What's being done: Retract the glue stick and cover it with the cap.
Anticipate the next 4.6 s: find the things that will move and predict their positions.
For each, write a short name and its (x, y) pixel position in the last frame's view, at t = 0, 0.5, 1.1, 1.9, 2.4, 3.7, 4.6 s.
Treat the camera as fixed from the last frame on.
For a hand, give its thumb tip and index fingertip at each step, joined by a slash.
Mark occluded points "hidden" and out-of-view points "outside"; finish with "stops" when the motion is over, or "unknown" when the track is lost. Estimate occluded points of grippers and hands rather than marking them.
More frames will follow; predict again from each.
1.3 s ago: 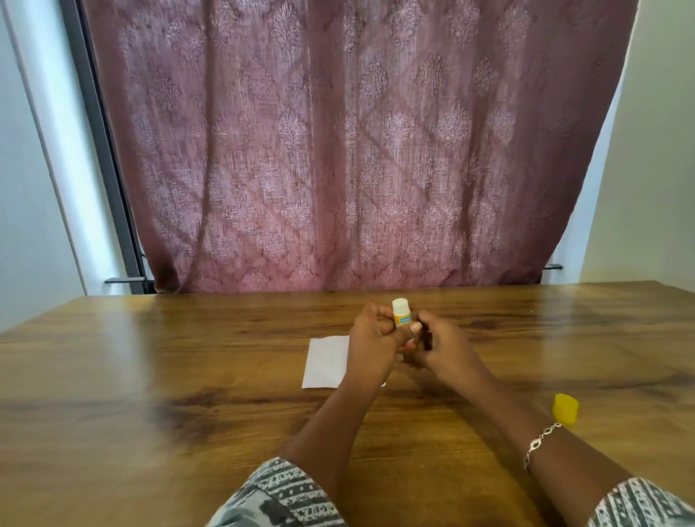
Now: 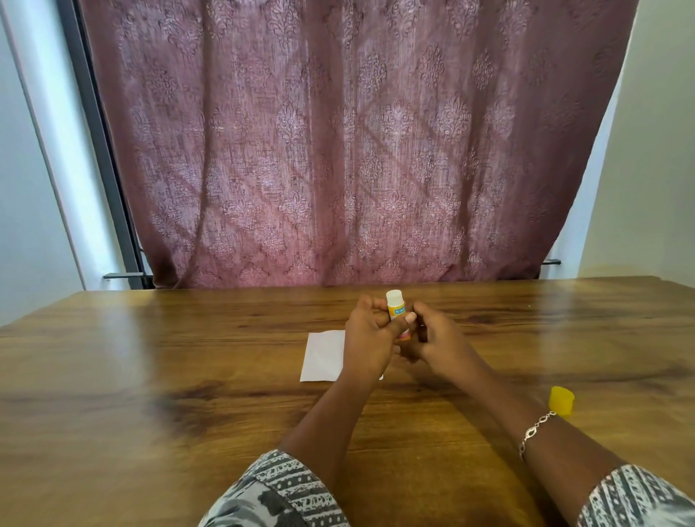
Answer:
yellow glue stick cap: (561, 401) (561, 401) (561, 401) (561, 401) (561, 401) (450, 298) (424, 317)
left hand: (414, 314)/(395, 306) (416, 317)/(398, 310) (413, 316)/(393, 309) (417, 317)/(396, 309) (421, 316)/(399, 312) (419, 329)/(406, 316) (416, 331)/(408, 316)
right hand: (392, 344)/(396, 324) (391, 346)/(396, 325) (406, 342)/(390, 322) (403, 343)/(393, 324) (400, 354)/(398, 325) (443, 307)/(437, 279) (423, 322)/(410, 306)

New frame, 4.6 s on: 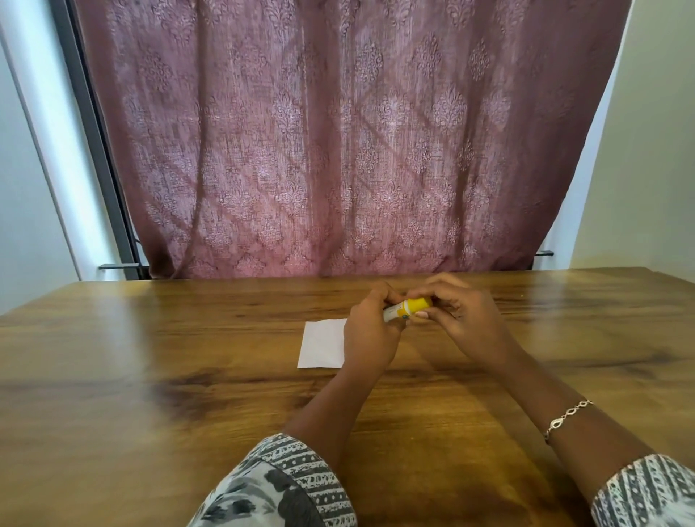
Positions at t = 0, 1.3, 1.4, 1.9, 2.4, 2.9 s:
glue stick: (392, 313) (397, 313) (394, 314) (392, 315) (394, 319) (420, 328)
left hand: (410, 320)/(402, 305) (413, 317)/(403, 306) (411, 319)/(401, 305) (415, 320)/(404, 310) (415, 322)/(405, 312) (387, 321)/(360, 293)
right hand: (417, 311)/(404, 295) (406, 312)/(414, 294) (409, 318)/(409, 299) (405, 309)/(409, 301) (397, 310)/(415, 309) (405, 309)/(420, 302)

